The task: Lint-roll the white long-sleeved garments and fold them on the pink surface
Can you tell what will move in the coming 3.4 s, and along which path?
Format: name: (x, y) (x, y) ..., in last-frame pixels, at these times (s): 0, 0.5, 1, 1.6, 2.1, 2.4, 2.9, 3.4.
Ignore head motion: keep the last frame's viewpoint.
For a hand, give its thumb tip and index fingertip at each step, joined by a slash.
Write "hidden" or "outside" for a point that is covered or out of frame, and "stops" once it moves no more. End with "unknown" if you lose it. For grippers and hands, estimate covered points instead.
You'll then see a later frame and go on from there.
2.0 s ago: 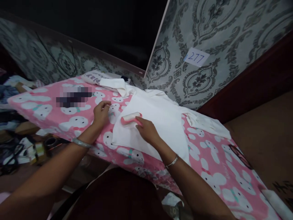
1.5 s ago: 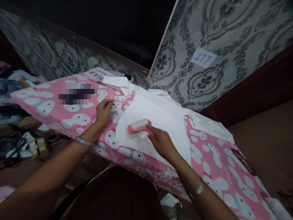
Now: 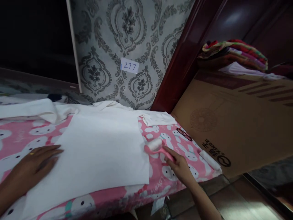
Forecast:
pink lint roller: (158, 148) (167, 139) (169, 143) stops
white long-sleeved turtleneck top: (101, 147) (101, 147) (101, 147) (101, 147) (104, 131) (105, 131) (106, 130) (103, 149)
left hand: (55, 159)/(63, 154) (52, 157)/(59, 154) (43, 163)/(54, 156) (22, 201)/(47, 186) (53, 148)/(51, 154) (59, 146)/(61, 138) (58, 151)/(69, 148) (22, 190)/(42, 182)
right hand: (166, 158)/(162, 146) (171, 144)/(171, 138) (158, 164)/(153, 154) (150, 170)/(141, 166) (143, 141)/(141, 141) (140, 143)/(140, 135) (140, 143)/(133, 139) (150, 166)/(144, 167)

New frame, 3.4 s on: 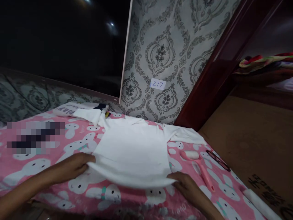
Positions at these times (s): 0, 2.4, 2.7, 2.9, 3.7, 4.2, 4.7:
white long-sleeved turtleneck top: (133, 150) (134, 150) (131, 152) (132, 152) (131, 150) (127, 149) (127, 149)
left hand: (85, 163)/(93, 162) (81, 108)/(81, 109) (41, 100)/(39, 97) (5, 96)/outside (111, 130)/(112, 130) (125, 127)/(125, 122) (124, 123)/(123, 124)

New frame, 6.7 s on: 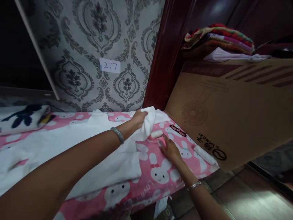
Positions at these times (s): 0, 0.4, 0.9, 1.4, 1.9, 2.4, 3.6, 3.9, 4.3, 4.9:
pink lint roller: (159, 137) (196, 144) (159, 146) (115, 148) (99, 135) (114, 141) (86, 149) (59, 140) (111, 149) hidden
white long-sleeved turtleneck top: (92, 156) (78, 157) (87, 150) (71, 163) stops
left hand: (150, 113)/(149, 112) (172, 126)/(168, 120) (146, 137)/(150, 134) (62, 166)/(66, 152) (59, 170)/(61, 156) (46, 171)/(47, 169) (45, 172)/(40, 163) (44, 170)/(39, 162) (46, 169)/(43, 165) (45, 168)/(42, 163)
right hand: (161, 145)/(164, 135) (194, 153)/(200, 148) unknown

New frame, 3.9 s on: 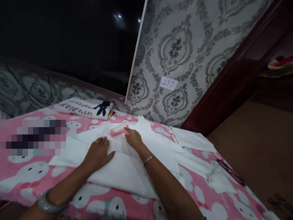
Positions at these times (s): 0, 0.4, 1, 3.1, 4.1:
pink lint roller: (120, 131) (156, 155) hidden (168, 148) (175, 142)
left hand: (112, 151)/(108, 143) (114, 150)/(110, 146) (113, 149)/(109, 144) (169, 150)/(164, 144) (169, 142)/(171, 135)
right hand: (128, 135)/(126, 127) (166, 159)/(160, 149) unknown

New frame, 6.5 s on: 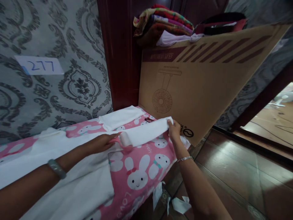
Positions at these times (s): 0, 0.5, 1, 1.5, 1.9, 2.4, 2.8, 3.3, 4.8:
pink lint roller: (123, 142) (144, 133) (129, 138) (149, 131) (110, 144) (103, 136) (131, 137) (129, 141) (126, 141)
white long-sleeved turtleneck top: (57, 180) (53, 165) (55, 178) (56, 165) (45, 190) (13, 203) stops
left hand: (118, 140)/(121, 133) (139, 134)/(142, 127) (121, 139)/(126, 131) (143, 132)/(144, 125) (101, 145)/(108, 135) (92, 140)/(98, 129) (125, 141)/(127, 130) (126, 140)/(132, 138) (110, 153)/(115, 151)
right hand: (167, 120)/(166, 121) (163, 125)/(165, 123) (165, 124)/(165, 123) (168, 124)/(167, 122) (160, 122)/(159, 121) (139, 134)/(138, 132) (148, 137)/(146, 138) (125, 141)/(127, 142) (135, 143)/(143, 148)

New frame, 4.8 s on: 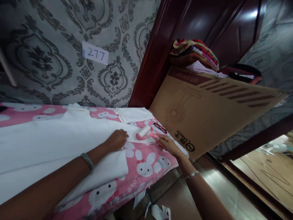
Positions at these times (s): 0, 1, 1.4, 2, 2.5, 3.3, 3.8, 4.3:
pink lint roller: (146, 134) (130, 132) (134, 134) (148, 133) (169, 147) (169, 153) (150, 130) (164, 141)
white long-sleeved turtleneck top: (62, 150) (62, 150) (62, 150) (62, 150) (62, 150) (73, 139) (53, 151) (53, 151)
left hand: (125, 140)/(128, 140) (114, 131)/(117, 130) (112, 129)/(114, 127) (126, 142)/(131, 138) (129, 133)/(129, 129) (150, 128)/(148, 124) (120, 139)/(122, 132) (114, 143)/(116, 135)
right hand: (155, 137)/(158, 144) (139, 132)/(144, 135) (143, 135)/(147, 137) (156, 134)/(159, 138) (179, 154)/(179, 160) (180, 161)/(173, 162) (154, 133)/(155, 138) (168, 145)/(167, 147)

